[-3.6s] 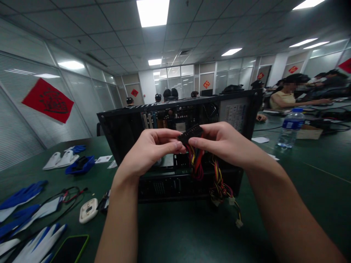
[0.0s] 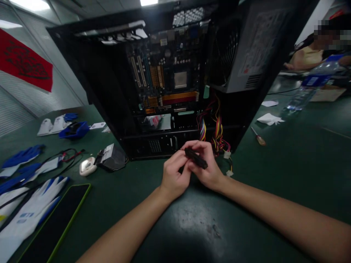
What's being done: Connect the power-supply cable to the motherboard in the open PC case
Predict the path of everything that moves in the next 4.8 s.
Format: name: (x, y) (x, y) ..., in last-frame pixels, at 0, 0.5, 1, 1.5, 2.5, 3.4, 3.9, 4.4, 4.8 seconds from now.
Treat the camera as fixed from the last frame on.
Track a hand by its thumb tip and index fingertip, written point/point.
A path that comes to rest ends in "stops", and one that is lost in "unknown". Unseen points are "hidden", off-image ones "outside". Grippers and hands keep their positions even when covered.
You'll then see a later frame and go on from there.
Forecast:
black motherboard power connector with multicolored wires: (196, 157) (206, 143) (204, 153) (216, 166) (218, 168) (194, 143) (188, 143) (192, 142) (193, 144)
left hand: (195, 162)/(202, 160) (193, 159)/(199, 160) (198, 160)/(199, 166) (205, 172)/(208, 179) (205, 175)/(209, 183) (188, 158)/(193, 151) (188, 155)/(192, 165) (185, 154)/(189, 161) (190, 158)/(195, 163)
right hand: (189, 165)/(194, 150) (203, 146)/(184, 148) (202, 164)/(182, 142) (214, 172)/(188, 167) (209, 174)/(191, 163) (191, 155)/(189, 157) (192, 149)/(191, 156) (195, 149)/(199, 159) (196, 151)/(198, 158)

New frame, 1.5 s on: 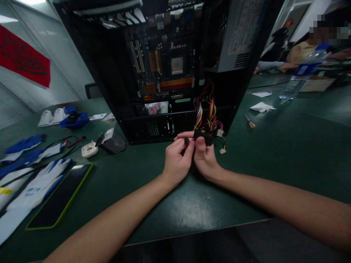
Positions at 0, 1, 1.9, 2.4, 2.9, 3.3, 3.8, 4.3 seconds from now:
black motherboard power connector with multicolored wires: (203, 136) (205, 138) (185, 121) (180, 121) (184, 120) (185, 123) (185, 127) (180, 128)
left hand: (195, 144)/(198, 151) (194, 145)/(198, 153) (181, 134)/(185, 129) (180, 132)/(184, 141) (178, 132)/(182, 139) (182, 134)/(187, 140) (181, 135)/(184, 141) (180, 133)/(180, 144)
right hand: (200, 136)/(179, 140) (196, 139)/(182, 137) (183, 130)/(181, 133) (184, 125)/(183, 132) (186, 125)/(190, 135) (187, 128)/(190, 135) (185, 131)/(188, 136) (182, 136)/(183, 137)

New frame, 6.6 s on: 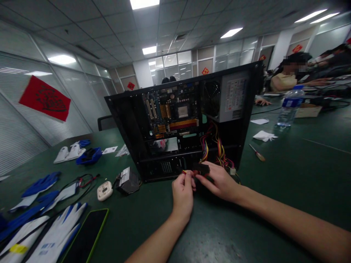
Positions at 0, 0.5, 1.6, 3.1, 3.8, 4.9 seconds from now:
black motherboard power connector with multicolored wires: (201, 169) (201, 188) (201, 173) (210, 155) (191, 135) (187, 141)
left hand: (189, 170)/(193, 182) (191, 172)/(194, 186) (200, 177)/(199, 196) (203, 176)/(206, 177) (181, 139)/(182, 145) (182, 139)/(179, 143)
right hand: (197, 177)/(196, 177) (196, 190)/(194, 187) (209, 173)/(217, 194) (217, 147)/(223, 168) (193, 117)/(190, 131) (187, 132)/(188, 142)

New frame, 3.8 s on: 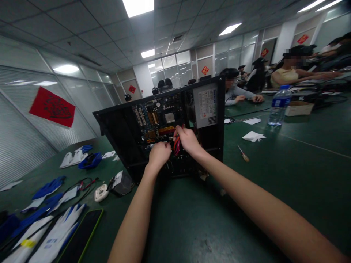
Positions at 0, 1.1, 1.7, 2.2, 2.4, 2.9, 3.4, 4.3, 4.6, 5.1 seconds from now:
left hand: (168, 144)/(170, 150) (170, 144)/(169, 147) (171, 143)/(171, 147) (171, 144)/(170, 146) (172, 143)/(173, 147) (173, 143)/(173, 148) (174, 145)/(173, 146) (173, 142)/(172, 144) (174, 144)/(172, 147) (176, 142)/(172, 147)
right hand: (175, 125)/(174, 138) (175, 137)/(177, 146) (175, 138)/(175, 144) (175, 140)/(173, 144) (175, 141)/(172, 143) (175, 140)/(171, 142) (175, 139)/(173, 143) (175, 149)/(178, 154) stops

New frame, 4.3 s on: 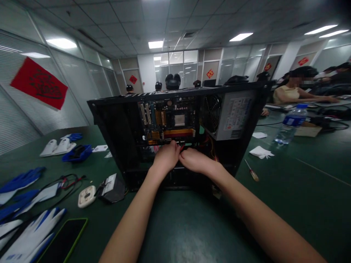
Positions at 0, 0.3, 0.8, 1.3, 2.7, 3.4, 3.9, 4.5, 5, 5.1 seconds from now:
black motherboard power connector with multicolored wires: (180, 148) (180, 150) (183, 151) (183, 154) (176, 176) (170, 174) (167, 175) (172, 179) (185, 167) (183, 161)
left hand: (179, 147)/(177, 149) (180, 150)/(177, 153) (184, 149)/(178, 154) (182, 149)/(179, 156) (166, 191)/(172, 177) (169, 161)/(169, 165) (176, 162)/(176, 162) (176, 177)/(184, 167) (180, 179)/(175, 182) (181, 171)/(173, 176)
right hand: (180, 156)/(182, 161) (179, 155)/(180, 159) (183, 156)/(182, 158) (183, 155)/(185, 159) (178, 138)/(181, 149) (172, 146)/(172, 154) (173, 171)/(170, 171) (174, 178)/(175, 185) (258, 112)/(247, 133) (255, 110)/(246, 130)

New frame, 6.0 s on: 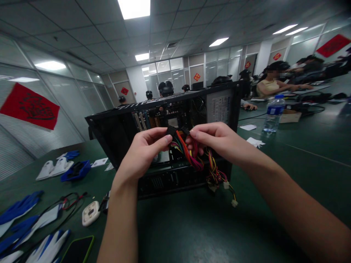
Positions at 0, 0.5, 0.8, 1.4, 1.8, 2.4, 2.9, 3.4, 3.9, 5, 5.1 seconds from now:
black motherboard power connector with multicolored wires: (178, 136) (179, 134) (181, 137) (186, 137) (185, 135) (183, 136) (177, 143) (177, 140) (176, 140) (177, 149) (178, 149)
left hand: (174, 137)/(175, 131) (179, 135)/(179, 129) (180, 137)/(180, 128) (185, 142)/(183, 132) (183, 139)/(181, 132) (178, 137)/(177, 133) (172, 144)/(174, 140) (175, 146)/(177, 140) (175, 145)/(180, 149) (174, 150)/(175, 156) (175, 150)/(176, 157)
right hand: (187, 133)/(187, 146) (190, 138)/(185, 144) (183, 140)/(183, 148) (189, 148)/(179, 149) (182, 142)/(182, 149) (180, 138)/(179, 145) (175, 143)/(175, 149) (179, 138)/(176, 137) (179, 135)/(177, 135) (179, 146)/(183, 151) (180, 146)/(183, 151)

